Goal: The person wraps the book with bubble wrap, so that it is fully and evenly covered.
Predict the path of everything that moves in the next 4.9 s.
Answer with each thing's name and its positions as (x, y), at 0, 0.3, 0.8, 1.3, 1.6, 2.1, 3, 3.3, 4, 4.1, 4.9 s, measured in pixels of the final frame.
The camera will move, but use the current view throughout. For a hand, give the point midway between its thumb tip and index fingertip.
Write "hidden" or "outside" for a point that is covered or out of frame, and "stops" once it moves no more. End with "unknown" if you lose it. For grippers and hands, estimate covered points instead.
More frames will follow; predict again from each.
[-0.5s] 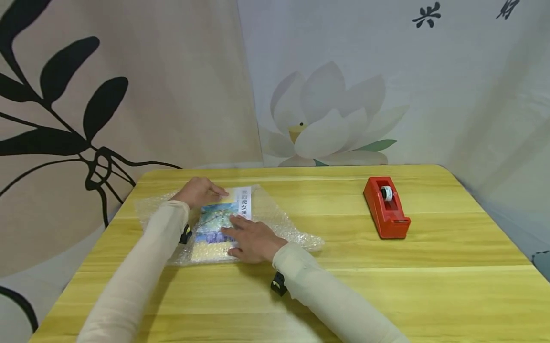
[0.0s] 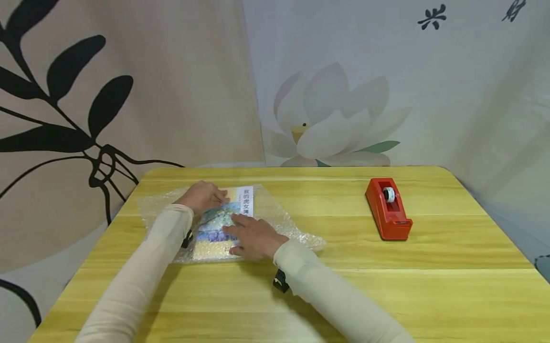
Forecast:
clear bubble wrap sheet: (229, 225) (229, 225) (229, 224) (228, 225) (228, 225) (227, 225) (226, 225) (227, 224) (236, 225) (238, 225) (242, 224)
left hand: (220, 205) (221, 207) (221, 207) (196, 195) (176, 193) (149, 200) (155, 208) (163, 198) (207, 196) (212, 197) (231, 212)

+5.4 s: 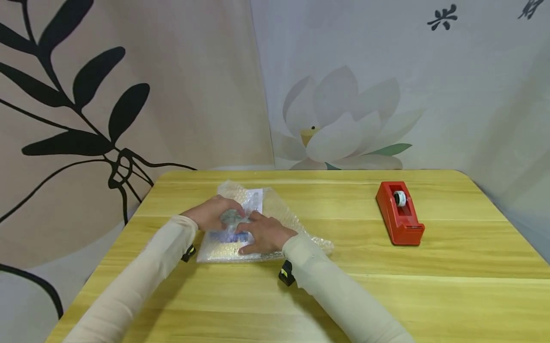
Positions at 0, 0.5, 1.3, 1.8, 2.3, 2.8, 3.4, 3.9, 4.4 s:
clear bubble wrap sheet: (249, 225) (249, 225) (249, 225) (252, 226) (251, 226) (251, 225) (250, 225) (243, 224) (235, 223)
left hand: (232, 223) (228, 211) (236, 219) stops
right hand: (232, 243) (232, 243) (237, 243) (275, 234) (302, 224) (300, 230) (288, 228) (258, 231) (244, 235)

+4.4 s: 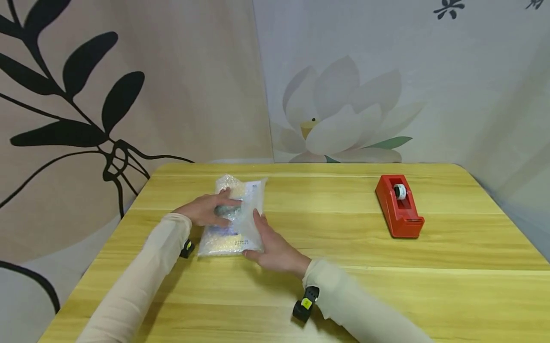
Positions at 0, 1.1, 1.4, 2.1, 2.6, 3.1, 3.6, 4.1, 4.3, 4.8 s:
left hand: (231, 214) (228, 211) (228, 211) (231, 227) unknown
right hand: (243, 229) (229, 242) (230, 243) (237, 242) (269, 238) (303, 232) (343, 225) (391, 211) (406, 209) (407, 213)

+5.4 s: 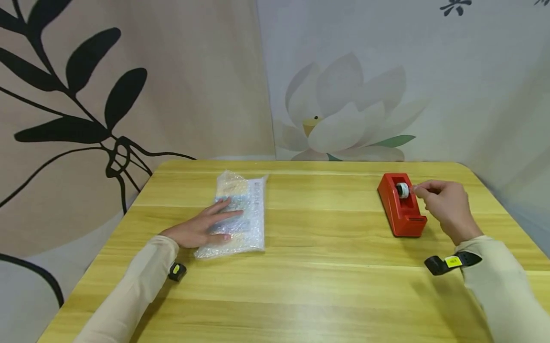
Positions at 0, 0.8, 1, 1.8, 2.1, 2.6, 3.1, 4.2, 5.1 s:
strip of clear tape: (412, 190) (417, 200) (419, 204) (408, 181) (408, 176) (418, 192) (424, 225) (423, 230) (365, 203)
right hand: (408, 188) (416, 201) (418, 208) (407, 176) (409, 169) (418, 190) (423, 220) (418, 229) (360, 208)

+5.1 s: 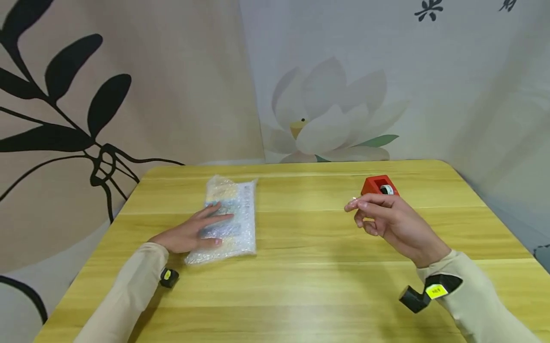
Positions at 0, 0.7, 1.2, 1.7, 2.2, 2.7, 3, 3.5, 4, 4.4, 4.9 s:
strip of clear tape: (352, 201) (281, 202) (244, 206) (234, 205) (229, 206) stops
right hand: (347, 206) (278, 201) (244, 208) (232, 207) (227, 208) (224, 210) (223, 209) (223, 209) (223, 201) (227, 203) (229, 207)

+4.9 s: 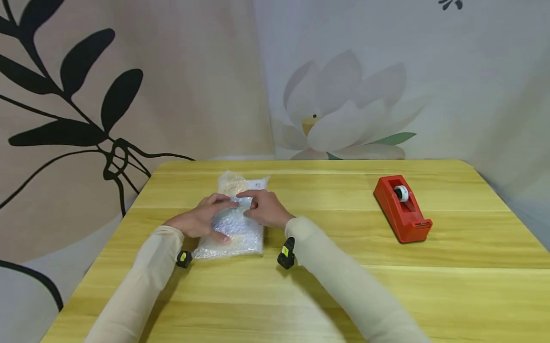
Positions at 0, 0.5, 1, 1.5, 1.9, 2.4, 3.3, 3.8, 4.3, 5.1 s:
right hand: (237, 204) (260, 200) (300, 202) (305, 203) (281, 208) (248, 211) (237, 209) (231, 206) (235, 210) unknown

